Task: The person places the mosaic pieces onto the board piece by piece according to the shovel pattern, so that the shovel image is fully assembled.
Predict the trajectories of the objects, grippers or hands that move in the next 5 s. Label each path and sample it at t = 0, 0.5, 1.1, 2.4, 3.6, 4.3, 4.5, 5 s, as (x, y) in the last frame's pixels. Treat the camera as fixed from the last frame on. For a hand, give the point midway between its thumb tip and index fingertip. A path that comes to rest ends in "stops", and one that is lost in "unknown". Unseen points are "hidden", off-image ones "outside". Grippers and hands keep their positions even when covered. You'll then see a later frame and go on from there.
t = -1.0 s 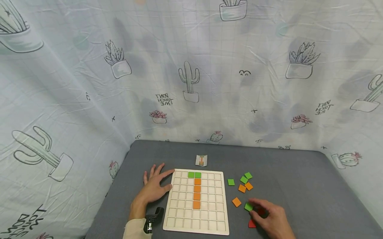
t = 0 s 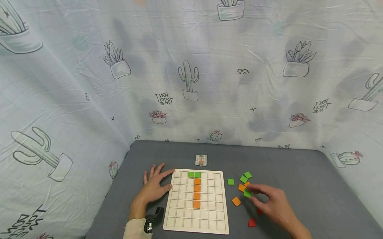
green square tile: (247, 193) (237, 184) (225, 178) (209, 172) (204, 175) stops
right hand: (248, 195) (237, 186) (225, 179) (207, 172) (201, 175) (201, 175) (202, 175) (214, 176)

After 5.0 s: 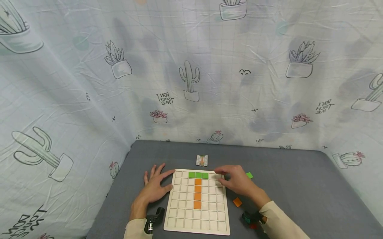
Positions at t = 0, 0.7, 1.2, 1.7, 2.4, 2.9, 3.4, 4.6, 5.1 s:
red quarter-circle tile: (262, 211) (262, 211) (262, 211) (262, 211) (262, 211) (262, 211) (260, 210) (253, 207) (232, 206)
right hand: (215, 177) (235, 185) (250, 195) (263, 205) (263, 213) (261, 215) (257, 213) (252, 210) (231, 208)

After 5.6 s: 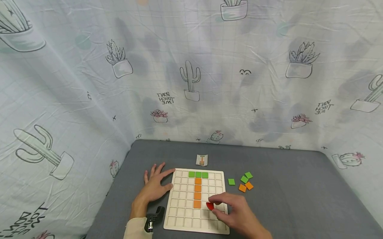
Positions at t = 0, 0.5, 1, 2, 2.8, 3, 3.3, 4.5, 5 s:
red quarter-circle tile: (210, 206) (197, 210) (190, 218) (188, 221) stops
right hand: (209, 209) (194, 213) (187, 221) (183, 227) (184, 227) (188, 225) (197, 225) (250, 208) (259, 196)

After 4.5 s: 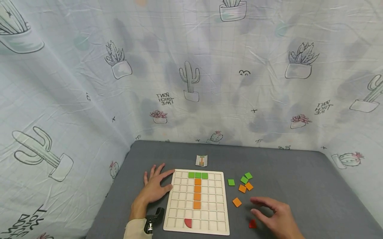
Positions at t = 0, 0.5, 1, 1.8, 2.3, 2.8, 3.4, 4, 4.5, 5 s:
orange square tile: (249, 187) (249, 187) (249, 187) (249, 187) (249, 187) (249, 187) (249, 188) (249, 189) (240, 195) (225, 198)
right hand: (249, 208) (259, 196) (256, 190) (250, 190) (250, 189) (247, 187) (249, 189) (251, 191) (240, 197) (225, 199)

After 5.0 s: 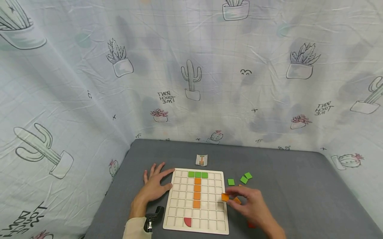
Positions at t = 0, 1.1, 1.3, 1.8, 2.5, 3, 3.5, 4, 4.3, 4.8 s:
orange square tile: (225, 197) (207, 202) (206, 203) stops
right hand: (225, 199) (207, 203) (206, 204) (203, 206) (202, 207) (202, 207) (215, 202) (236, 198) (247, 196) (250, 193)

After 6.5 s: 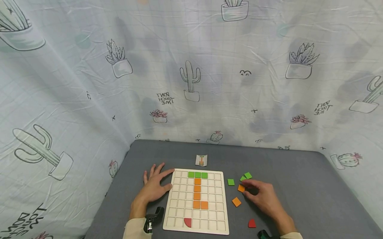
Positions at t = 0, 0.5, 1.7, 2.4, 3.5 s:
orange square tile: (241, 189) (242, 189) (219, 196) (199, 198) (190, 204)
right hand: (241, 190) (243, 189) (218, 198) (200, 200) (187, 205)

